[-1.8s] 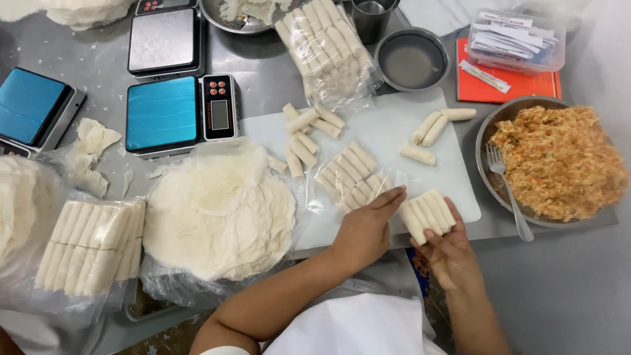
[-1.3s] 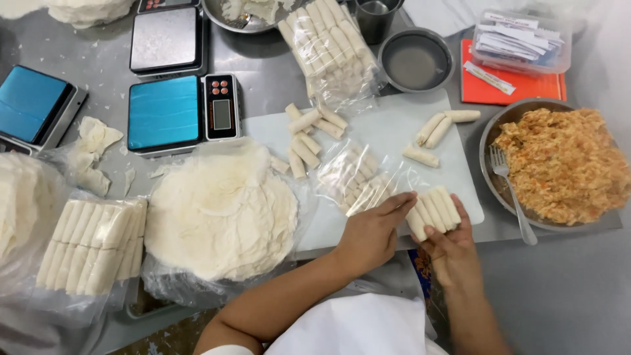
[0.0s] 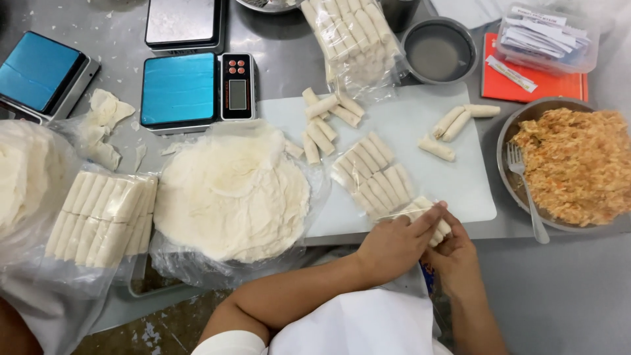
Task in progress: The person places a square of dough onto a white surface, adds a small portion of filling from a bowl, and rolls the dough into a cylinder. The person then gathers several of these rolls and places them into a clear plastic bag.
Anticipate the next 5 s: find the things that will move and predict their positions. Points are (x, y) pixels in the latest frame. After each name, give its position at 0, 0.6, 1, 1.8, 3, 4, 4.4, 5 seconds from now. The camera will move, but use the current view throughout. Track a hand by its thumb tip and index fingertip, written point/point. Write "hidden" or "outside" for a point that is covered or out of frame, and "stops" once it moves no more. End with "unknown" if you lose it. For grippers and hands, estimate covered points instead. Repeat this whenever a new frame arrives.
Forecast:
row of five spring rolls: (426, 217) (414, 209) (425, 196) (444, 172) (261, 189) (211, 176) (223, 181) (331, 211)
clear plastic bag: (404, 209) (408, 206) (422, 191) (446, 193) (297, 182) (232, 152) (242, 167) (361, 208)
spring roll: (321, 106) (321, 106) (321, 106) (321, 106) (321, 106) (340, 131) (348, 141) (385, 188)
left hand: (419, 240)/(433, 221) (419, 242)/(451, 223) (435, 228)/(452, 211) (434, 276)/(479, 268) (239, 161)/(267, 136) (183, 170)/(200, 136) (203, 174)/(227, 144) (313, 182)/(347, 171)
right hand: (422, 243)/(444, 206) (421, 239)/(440, 199) (442, 219)/(453, 195) (430, 200)/(479, 163) (471, 129)/(451, 114) (330, 122)/(317, 102) (340, 155)/(340, 130) (397, 197)/(385, 182)

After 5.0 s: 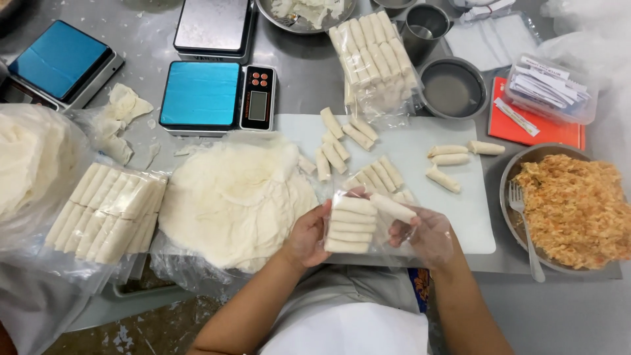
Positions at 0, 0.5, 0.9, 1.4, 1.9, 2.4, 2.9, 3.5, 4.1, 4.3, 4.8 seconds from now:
row of five spring rolls: (351, 225) (367, 236) (374, 228) (371, 218) stops
clear plastic bag: (380, 225) (392, 233) (391, 227) stops
spring roll: (392, 208) (375, 208) (378, 196) (387, 183) hidden hidden hidden hidden hidden hidden hidden
spring roll: (444, 179) (444, 179) (444, 179) (451, 169) (397, 186) (365, 183) (355, 196) (372, 189) (375, 211) (371, 204) (367, 201)
spring roll: (307, 165) (307, 165) (307, 165) (306, 165) (305, 166) (346, 184) (342, 197) (358, 190) (365, 215) (360, 204) (356, 197)
spring roll: (451, 160) (451, 160) (451, 160) (451, 160) (451, 160) (451, 160) (442, 159) (387, 188) (383, 209) (382, 202) (380, 201)
spring roll: (449, 150) (449, 150) (449, 150) (449, 150) (449, 150) (449, 150) (440, 149) (399, 188) (390, 207) (396, 203) (393, 203)
left hand: (327, 195)/(360, 187) (345, 198)/(381, 205) (356, 196)/(380, 205) (299, 177)/(308, 161) (304, 174)/(309, 168) (338, 165)/(356, 154) (359, 188)/(362, 176) (382, 193)/(376, 166) (390, 222)/(385, 172) (389, 216)/(379, 169) (374, 187)/(377, 171)
right hand: (407, 218)/(395, 201) (407, 238)/(407, 216) (427, 241)/(427, 212) (446, 175)/(455, 161) (408, 192)/(393, 170) (370, 191)/(371, 171) (456, 166)/(449, 138) (380, 206)/(404, 182) (395, 210)/(390, 197) (426, 200)/(426, 188) (538, 184)/(527, 173)

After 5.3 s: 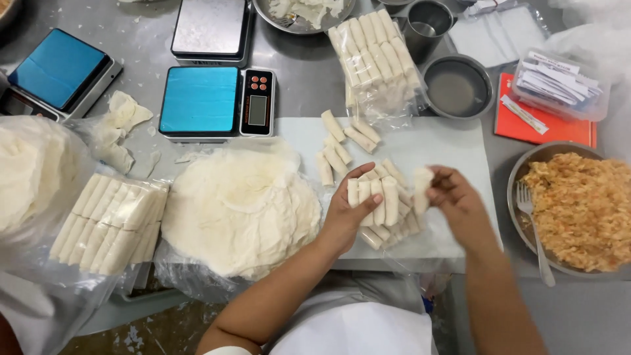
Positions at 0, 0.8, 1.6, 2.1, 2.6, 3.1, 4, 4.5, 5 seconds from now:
row of five spring rolls: (385, 233) (385, 233) (385, 233) (426, 204) (457, 183) stops
clear plastic bag: (401, 233) (401, 233) (401, 233) (438, 210) (459, 197) stops
spring roll: (366, 201) (294, 215) (310, 205) (368, 214) hidden hidden hidden hidden hidden
spring roll: (353, 195) (281, 212) (298, 204) (358, 221) hidden hidden hidden hidden hidden
spring roll: (378, 201) (301, 214) (319, 207) (377, 210) hidden hidden hidden hidden hidden
spring roll: (390, 200) (312, 209) (331, 205) (388, 205) hidden hidden hidden hidden hidden
spring roll: (422, 190) (319, 205) (341, 204) (397, 202) hidden hidden hidden hidden hidden
spring roll: (334, 162) (332, 163) (358, 199) (408, 197) hidden hidden hidden hidden hidden
left hand: (381, 199)/(371, 167) (304, 203)/(291, 182) (329, 199)/(309, 170) (355, 235)/(350, 179) (438, 199)/(468, 177) (471, 243)/(471, 242) (459, 250)/(470, 235) (480, 286)/(476, 242) (467, 245)/(471, 242)
right hand: (431, 191)/(432, 167) (342, 162)/(349, 157) (362, 202)/(369, 178) (374, 233)/(418, 184) (527, 245)/(562, 210) (493, 322)/(490, 256) (464, 287)/(522, 274) (467, 291)/(522, 284) (471, 307)/(484, 262)

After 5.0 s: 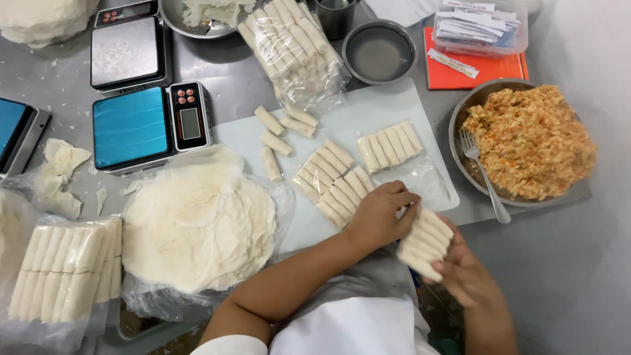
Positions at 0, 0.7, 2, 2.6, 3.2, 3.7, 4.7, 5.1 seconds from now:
row of five spring rolls: (385, 148) (385, 148) (385, 148) (369, 196) (317, 179) (209, 182) (228, 75) (228, 75)
clear plastic bag: (396, 163) (399, 168) (400, 174) (395, 208) (340, 191) (243, 203) (241, 95) (241, 95)
filled bag of spring rolls: (333, 182) (333, 182) (333, 182) (333, 182) (333, 195) (242, 207) (242, 98) (242, 98)
thin round dough wrapper: hidden hidden hidden hidden hidden hidden (212, 186) (229, 180)
left hand: (416, 205)/(420, 201) (420, 226)/(410, 232) (409, 237)/(428, 227) (331, 232)/(343, 232) (326, 228)/(305, 200) (214, 201)/(213, 187) (230, 184)/(225, 172) (211, 177)/(218, 166)
right hand: (437, 264)/(445, 218) (423, 232)/(443, 203) (417, 197)/(437, 176) (437, 202)/(426, 202) (338, 203)/(355, 174) (259, 145)/(262, 138) (264, 171)/(267, 135) (268, 203)/(274, 146)

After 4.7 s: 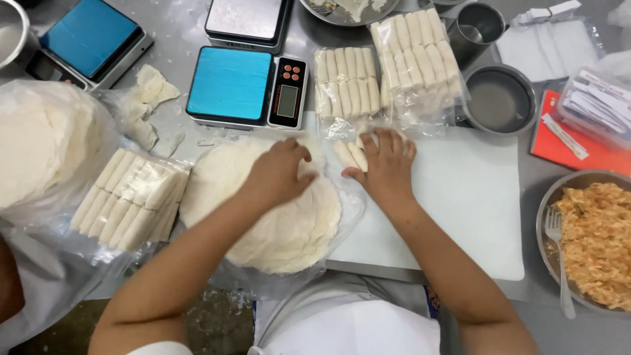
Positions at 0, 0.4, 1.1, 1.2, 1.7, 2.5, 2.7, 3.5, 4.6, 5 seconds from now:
thin round dough wrapper: (291, 168) (318, 171) (415, 228) (415, 229) (418, 226) (419, 231) (413, 264) (426, 228) stops
left hand: (310, 172)/(307, 158) (304, 162)/(312, 153) (356, 238)/(365, 226) (357, 243)/(365, 226) (372, 250)/(384, 228) (379, 244)/(387, 243) (387, 250)/(386, 247) (376, 239)/(378, 227) (379, 239)/(386, 221) (379, 232)/(383, 220)
right hand: (343, 170)/(359, 137) (351, 208)/(372, 154) (415, 272)/(417, 264) (402, 284)/(410, 268) (420, 266)/(418, 270) (394, 292)/(414, 243) (433, 274)/(436, 255) (381, 247)/(389, 239) (393, 234)/(393, 234) (393, 234)/(393, 237)

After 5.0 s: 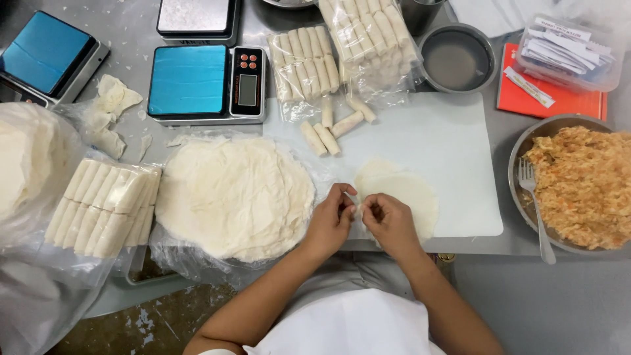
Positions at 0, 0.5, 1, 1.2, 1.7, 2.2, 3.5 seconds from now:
right hand: (366, 207)/(366, 210) (372, 205)/(372, 206) (366, 207)/(368, 205) (372, 208)/(366, 200) (374, 202)/(376, 200) (376, 207)/(370, 194) (372, 211)/(366, 198)

